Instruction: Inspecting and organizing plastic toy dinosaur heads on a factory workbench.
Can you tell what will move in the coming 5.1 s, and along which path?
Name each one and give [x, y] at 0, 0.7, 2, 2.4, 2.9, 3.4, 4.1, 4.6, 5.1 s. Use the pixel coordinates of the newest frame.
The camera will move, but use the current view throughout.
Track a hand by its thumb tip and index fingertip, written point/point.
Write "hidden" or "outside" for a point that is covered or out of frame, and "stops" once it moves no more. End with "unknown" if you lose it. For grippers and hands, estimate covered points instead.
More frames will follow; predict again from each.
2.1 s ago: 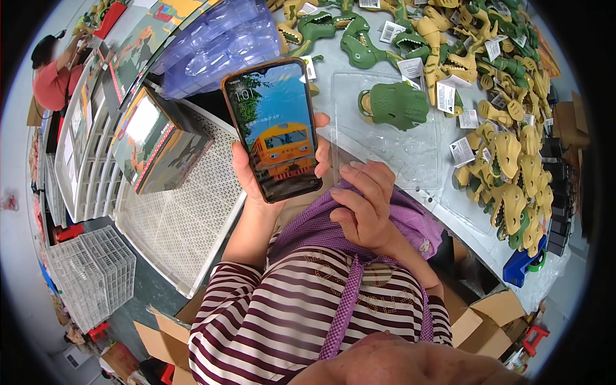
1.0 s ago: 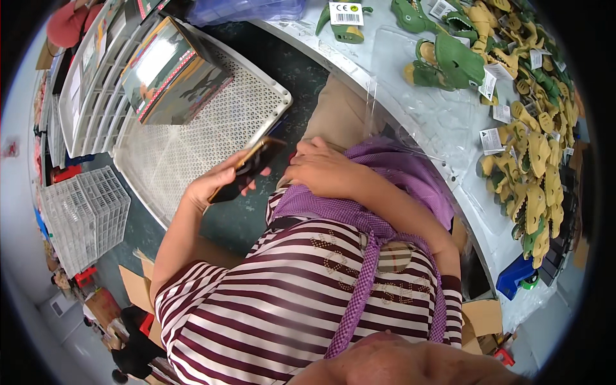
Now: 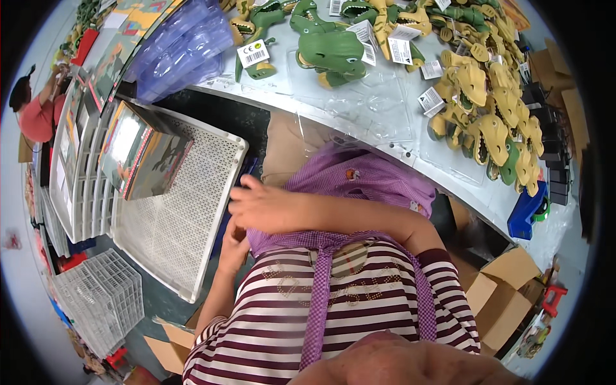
yellow toy dinosaur: [383, 24] [383, 24] [383, 24] [383, 24] [383, 24] [383, 24] [383, 24] [395, 19] outside
left hand: [255, 233]/[244, 211] [262, 227]/[250, 207] [255, 265]/[251, 226] [254, 234]/[254, 204] [270, 199]/[269, 182] [239, 148]/[238, 132] [298, 70]/[322, 56] [306, 78]/[324, 56] outside
right hand: [246, 227]/[245, 232] [251, 226]/[250, 225] [249, 223]/[249, 223] [259, 207]/[256, 209] [259, 206]/[255, 204] [303, 218]/[300, 212] [384, 73]/[386, 48] [398, 34]/[411, 29] [408, 7]/[421, 0]

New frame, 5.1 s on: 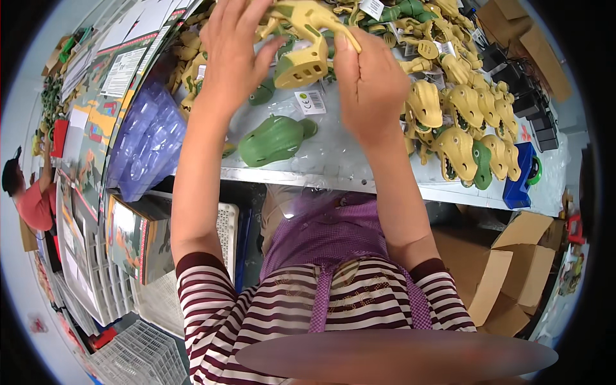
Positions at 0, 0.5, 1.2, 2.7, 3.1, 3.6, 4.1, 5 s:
green toy dinosaur: [274, 141] [274, 141] [274, 141] [274, 141] [274, 141] [274, 141] [258, 127] [260, 101]
yellow toy dinosaur: [303, 37] [88, 39] [257, 225] [398, 199] [380, 117] [349, 131] [281, 167] [285, 143]
left hand: [277, 28]/outside [37, 89]/[46, 61] [292, 231]/[285, 212] [339, 223]/[348, 228] [285, 183]/[270, 162] [284, 158]/[281, 139] [279, 146]/[280, 136] [281, 150]/[279, 130]
right hand: [333, 47]/[345, 31] [379, 84]/[377, 56] [314, 229]/[304, 198] [359, 191]/[361, 165] [355, 133]/[343, 122] [321, 153]/[321, 149] [302, 163]/[289, 141] [294, 166]/[291, 137]

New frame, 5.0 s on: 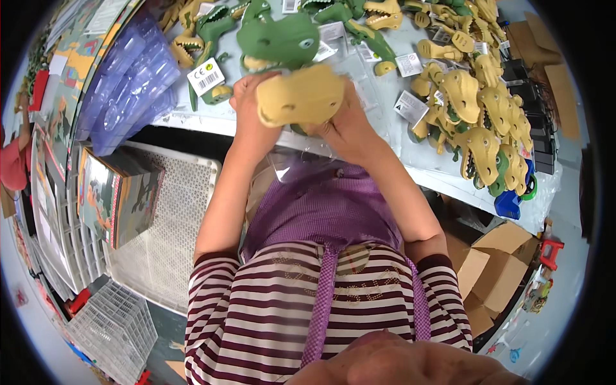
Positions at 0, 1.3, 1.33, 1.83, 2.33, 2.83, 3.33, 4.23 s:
green toy dinosaur: [279, 42] [285, 62] stops
yellow toy dinosaur: [301, 97] [308, 118] stops
yellow toy dinosaur: [186, 46] [186, 46] [186, 46] [189, 36] [192, 27] [194, 19] outside [487, 129]
left hand: [282, 105]/[285, 82] [242, 83]/[245, 64] [237, 79]/[240, 59] [187, 44]/[189, 23] [183, 50]/[197, 42] [194, 26]/[196, 20] outside unknown
right hand: [302, 126]/[302, 92] [356, 107]/[369, 79] [357, 101]/[370, 75] [375, 89]/[378, 71] [371, 91]/[375, 76] [368, 91]/[374, 75] [373, 97]/[384, 77] [437, 141]/[430, 124]

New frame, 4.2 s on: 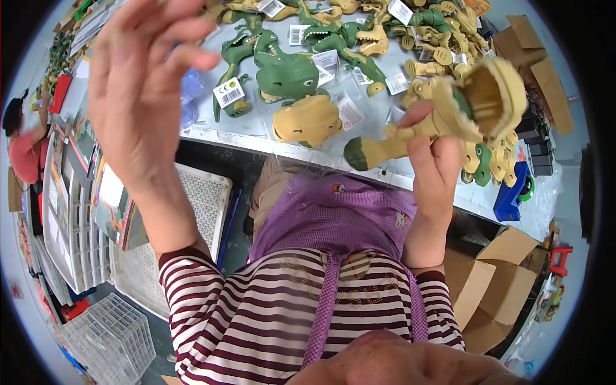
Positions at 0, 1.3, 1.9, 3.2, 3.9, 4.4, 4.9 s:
clear plastic tray: [320, 125] [321, 137] [319, 135] [327, 139] [326, 136] [334, 132] [335, 133]
yellow toy dinosaur: [452, 114] [320, 179] [334, 169] [337, 160] [333, 143] [310, 144] [304, 161]
left hand: [117, 51]/outside [284, 155]/[268, 139] [286, 153]/[268, 138] [294, 166]/[275, 143] [297, 167]/[278, 143] [303, 167]/[277, 137] [292, 167]/[294, 156]
right hand: [412, 131]/[407, 121] [329, 170]/[319, 148] [330, 172]/[322, 147] [333, 165]/[326, 144] [329, 162]/[328, 134] [319, 166]/[319, 139] [331, 169]/[329, 139]

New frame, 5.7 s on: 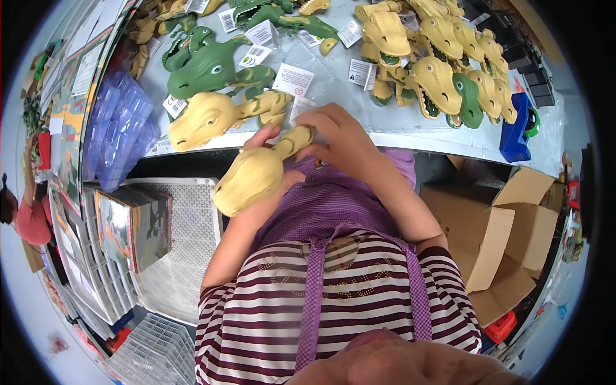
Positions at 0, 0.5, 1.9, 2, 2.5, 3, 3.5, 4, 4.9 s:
clear plastic tray: [289, 106] [284, 109] [276, 94] [276, 95] [275, 96] [276, 94] [262, 98] [273, 95] [276, 100]
green toy dinosaur: [212, 70] [212, 70] [212, 70] [212, 70] [212, 70] [212, 70] [212, 70] [200, 61] [226, 99]
yellow toy dinosaur: [214, 117] [214, 117] [214, 117] [214, 117] [214, 117] [214, 117] [214, 117] [213, 103] [269, 123]
yellow toy dinosaur: [258, 175] [225, 173] [235, 147] [234, 146] [238, 121] [244, 141] [271, 123] [292, 117] [339, 96]
left hand: [296, 169]/[276, 133] [270, 136]/[270, 132] [288, 133]/[272, 112] [285, 134]/[271, 116] [280, 112]/[275, 109] [291, 141]/[271, 109] [208, 147]/[204, 139] [220, 105]/[202, 81] [225, 159]/[206, 134]
right hand: [302, 155]/[299, 120] [314, 157]/[317, 128] [308, 141]/[307, 116] [308, 142]/[306, 117] [312, 134]/[309, 115] [318, 139]/[317, 120] [323, 129]/[321, 116] [322, 134]/[322, 118] [314, 105]/[312, 77]

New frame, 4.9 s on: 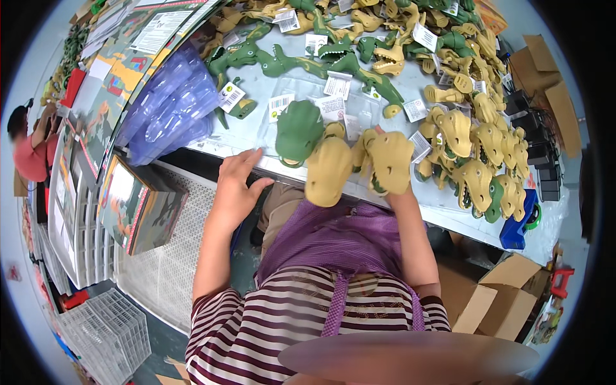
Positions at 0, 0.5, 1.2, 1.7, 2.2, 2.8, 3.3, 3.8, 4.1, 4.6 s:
green toy dinosaur: [299, 131] [300, 126] [338, 138] [343, 117] [368, 128] [386, 134] stops
yellow toy dinosaur: [328, 167] [337, 154] [384, 155] [387, 135] [411, 132] [419, 124] stops
yellow toy dinosaur: [387, 161] [396, 138] [415, 120] [417, 107] [420, 92] [420, 82] stops
yellow toy dinosaur: [389, 59] [389, 59] [389, 59] [389, 59] [389, 59] [389, 59] [389, 59] [389, 59] [369, 36] [329, 0]
left hand: [268, 182]/[259, 152] [267, 179]/[260, 158] [293, 202]/[290, 178] [280, 126]/[260, 102] [296, 163]/[283, 128] [301, 181]/[286, 146] [279, 172]/[266, 139] [327, 90]/[324, 59] [400, 58]/[381, 44] outside
right hand: [364, 161]/[371, 135] [367, 176]/[375, 161] [382, 179]/[379, 164] [386, 168]/[381, 150] [385, 161]/[382, 146] [386, 157]/[383, 144] [384, 159]/[381, 144] [383, 159]/[380, 143] [378, 162]/[376, 143] [378, 166]/[374, 143]

